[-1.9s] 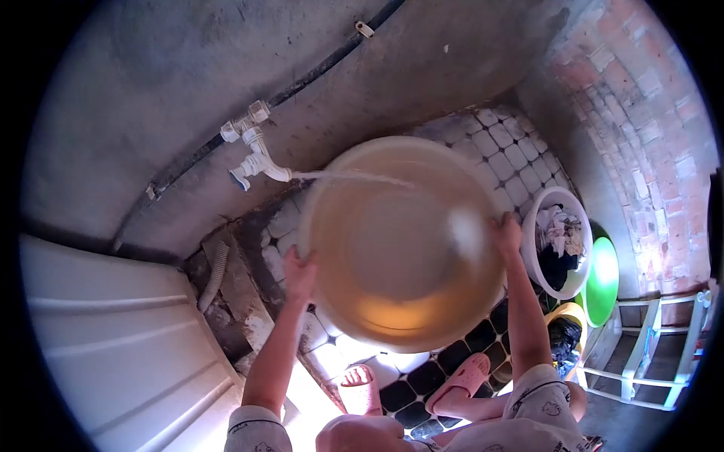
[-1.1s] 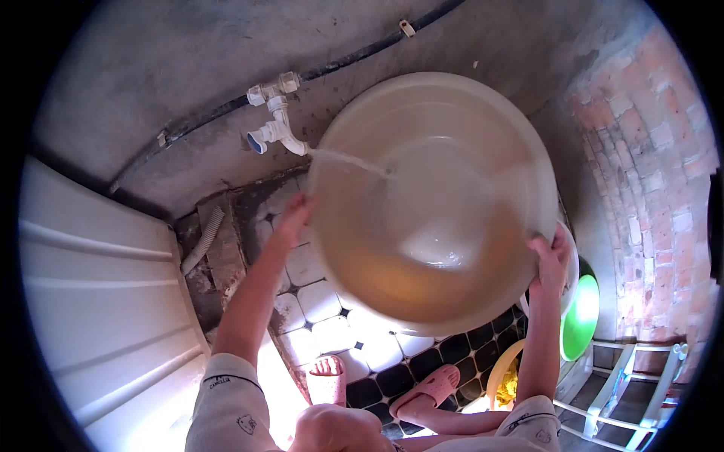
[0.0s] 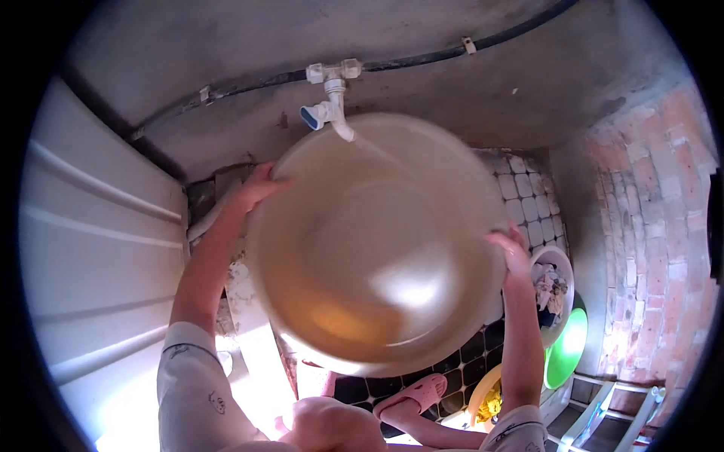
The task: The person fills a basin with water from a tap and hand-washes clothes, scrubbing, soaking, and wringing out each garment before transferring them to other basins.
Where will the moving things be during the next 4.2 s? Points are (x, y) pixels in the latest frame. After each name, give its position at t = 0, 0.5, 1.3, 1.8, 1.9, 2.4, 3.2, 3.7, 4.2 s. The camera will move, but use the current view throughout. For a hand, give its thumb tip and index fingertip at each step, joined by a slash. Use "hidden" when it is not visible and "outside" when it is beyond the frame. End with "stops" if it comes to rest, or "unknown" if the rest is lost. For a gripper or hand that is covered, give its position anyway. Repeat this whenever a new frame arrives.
large beige basin: (377, 244) (459, 225) (477, 215) (498, 244) (478, 248) (358, 230) (397, 237) stops
white laundry basin: (551, 296) (551, 296) (551, 296) (551, 296) (551, 296) (551, 296) (551, 296) (538, 288) (511, 293)
green basin: (566, 348) (566, 348) (566, 348) (566, 348) (566, 348) (566, 348) (566, 348) (568, 304) (565, 292)
brown garment with white patch: hidden hidden hidden hidden hidden hidden (484, 277) (484, 277) (469, 274)
crumpled peach garment: (557, 299) (557, 299) (557, 299) (557, 299) (557, 299) (557, 299) (557, 299) (557, 299) (525, 290)
left hand: (291, 184)/(290, 169) (412, 279)/(386, 255) (387, 228)/(371, 200) (411, 268)/(406, 270) (373, 253)/(375, 251) (289, 232)/(275, 217) (516, 281)/(526, 269) (491, 310)/(494, 290) (498, 288)/(494, 270)
right hand: (489, 234)/(488, 217) (479, 215)/(501, 211) (556, 193)/(565, 194) (571, 213)/(575, 210) (589, 256)/(590, 253) (519, 282)/(533, 280) (565, 312)/(574, 313) (552, 299)/(553, 298) (514, 284)/(522, 271)

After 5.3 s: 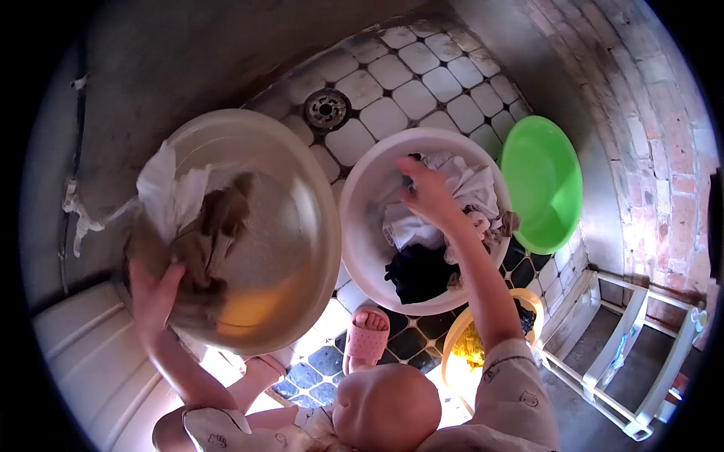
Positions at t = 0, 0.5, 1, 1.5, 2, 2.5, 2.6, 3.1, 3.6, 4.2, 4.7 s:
brown garment with white patch: (198, 243) (219, 242) (219, 242) (219, 242) (240, 261) (228, 262) stops
pale pink padded bra: hidden hidden hidden (230, 241) (221, 204) (227, 201) (229, 200) (221, 191) (224, 184) (242, 203) (235, 185)
light grey garment: (452, 198) (458, 205) (455, 214) (426, 211) stops
left hand: (177, 264)/(160, 240) (399, 220)/(397, 206) (436, 229)/(425, 227) (203, 210)/(206, 196) (227, 266)/(219, 247) (210, 207)/(212, 204) (206, 212)/(205, 207) (81, 261)/(81, 241) (72, 248)/(76, 238) (239, 197)/(251, 195) (202, 188)/(195, 175)
right hand: (404, 190)/(401, 163) (457, 247)/(467, 249) (481, 256)/(485, 263) (359, 204)/(368, 208) (233, 217)/(242, 199) (235, 231)/(232, 232) (249, 223)/(246, 221) (262, 158)/(272, 156) (246, 165)/(256, 157) (228, 179)/(242, 170) (265, 175)/(280, 170)

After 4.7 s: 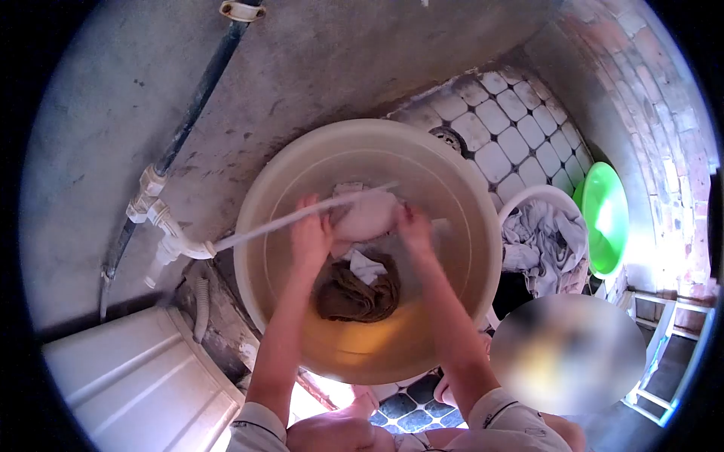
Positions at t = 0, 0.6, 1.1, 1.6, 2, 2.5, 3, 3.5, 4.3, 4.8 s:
pale pink padded bra: (364, 215) (363, 227) (361, 235) (373, 238) (365, 244) (356, 240) (358, 250) (364, 218) (369, 216) (363, 219)
left hand: (327, 214)/(315, 199) (348, 233)/(347, 222) (328, 220)/(342, 216) (326, 242)/(301, 251) (338, 224)/(323, 207) (335, 219)/(320, 215) (350, 206)/(351, 203) (352, 210)/(339, 189) (351, 204)/(337, 187) (353, 214)/(340, 199)
right hand: (396, 207)/(407, 203) (395, 207)/(390, 210) (377, 235)/(390, 217) (430, 224)/(430, 213) (378, 225)/(384, 205) (366, 216)/(378, 198) (363, 212)/(368, 201) (379, 213)/(390, 190) (390, 211)/(398, 191) (365, 228)/(370, 209)

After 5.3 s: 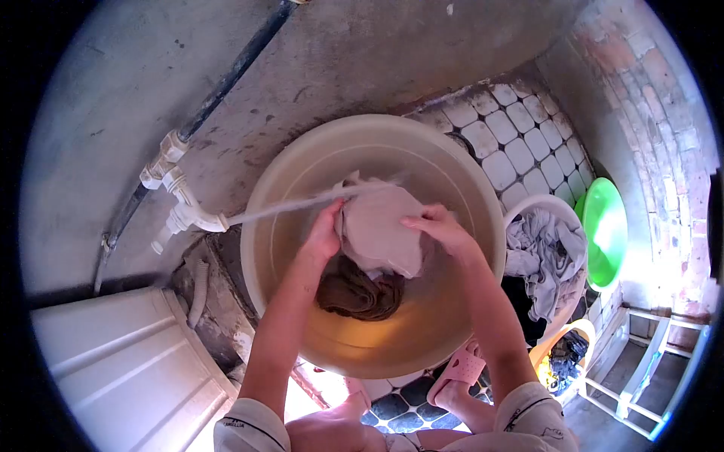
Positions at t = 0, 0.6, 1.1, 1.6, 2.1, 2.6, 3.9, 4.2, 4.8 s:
pale pink padded bra: (380, 227) (381, 228) (376, 224) (391, 222) (373, 216) (361, 227) (366, 212) (374, 229) (374, 205)
left hand: (338, 195)/(355, 197) (327, 204)/(362, 206) (352, 197)/(346, 200) (396, 220)/(401, 220) (323, 216)/(325, 215) (337, 207)/(325, 200) (347, 198)/(369, 200) (365, 196)/(357, 193) (354, 202)/(341, 196)
right hand: (404, 221)/(402, 224) (404, 210)/(399, 199) (419, 197)/(425, 211) (421, 200)/(399, 196) (417, 182)/(415, 181) (353, 215)/(371, 199) (349, 216)/(368, 217) (385, 193)/(401, 191) (381, 212)/(401, 204)

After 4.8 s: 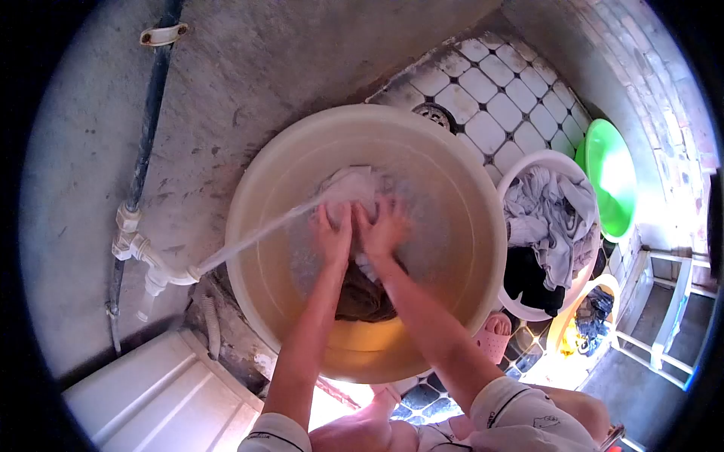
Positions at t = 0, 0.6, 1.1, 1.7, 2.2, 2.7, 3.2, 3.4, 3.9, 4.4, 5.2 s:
green basin: (609, 179) (609, 179) (609, 179) (609, 179) (609, 179) (609, 179) (609, 179) (609, 179) (626, 164) (511, 109) (435, 131)
pale pink padded bra: (354, 203) (360, 233) (353, 203) (358, 231) (357, 199) (343, 213) (358, 209) (366, 208) (373, 195) (344, 228) (372, 247)
left hand: (333, 206)/(320, 201) (336, 205)/(347, 210) (330, 203)/(323, 198) (341, 201)/(343, 197) (350, 211)/(332, 191) (316, 211)/(359, 196) (368, 225)/(326, 200) (364, 233)/(327, 199) (369, 214)/(334, 189) (366, 224)/(334, 215) (358, 226)/(331, 222)
right hand: (363, 209)/(383, 195) (356, 199)/(368, 188) (365, 194)/(373, 189) (360, 200)/(369, 185) (359, 202)/(372, 174) (320, 230)/(349, 198) (458, 202)/(454, 181) (602, 196)/(615, 194) (643, 222)/(639, 220) (631, 158)/(624, 155) (571, 179)/(564, 179)

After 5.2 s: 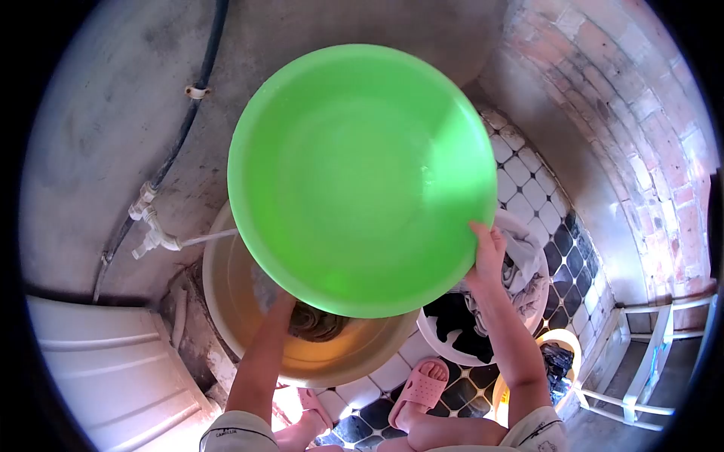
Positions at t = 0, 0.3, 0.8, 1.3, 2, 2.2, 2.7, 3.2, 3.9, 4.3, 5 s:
green basin: (362, 181) (407, 155) (331, 219) (363, 141) (440, 163) (475, 136) (503, 118) (522, 171) (515, 168) stops
pale pink padded bra: (304, 260) (308, 264) (308, 264) (308, 264) (308, 264) (308, 264) (308, 264) (304, 252) (279, 254) (277, 256) (359, 232)
left hand: (309, 254)/(292, 250) (276, 251)/(294, 243) (254, 268)/(248, 256) (288, 198)/(288, 193) (362, 180)/(362, 177) (400, 158)/(400, 163) (293, 258)/(274, 248) (312, 251)/(293, 249) (281, 264)/(277, 257) (263, 256)/(277, 248) (338, 259)/(341, 256)
right hand: (475, 219)/(469, 220) (510, 201)/(503, 206) (426, 232)/(423, 234) (380, 227)/(386, 200) (535, 143)/(547, 122) (559, 145)/(556, 133) (547, 158)/(550, 134) (550, 208)/(554, 212) (289, 248)/(301, 232) (274, 237)/(276, 231) (329, 221)/(303, 208)

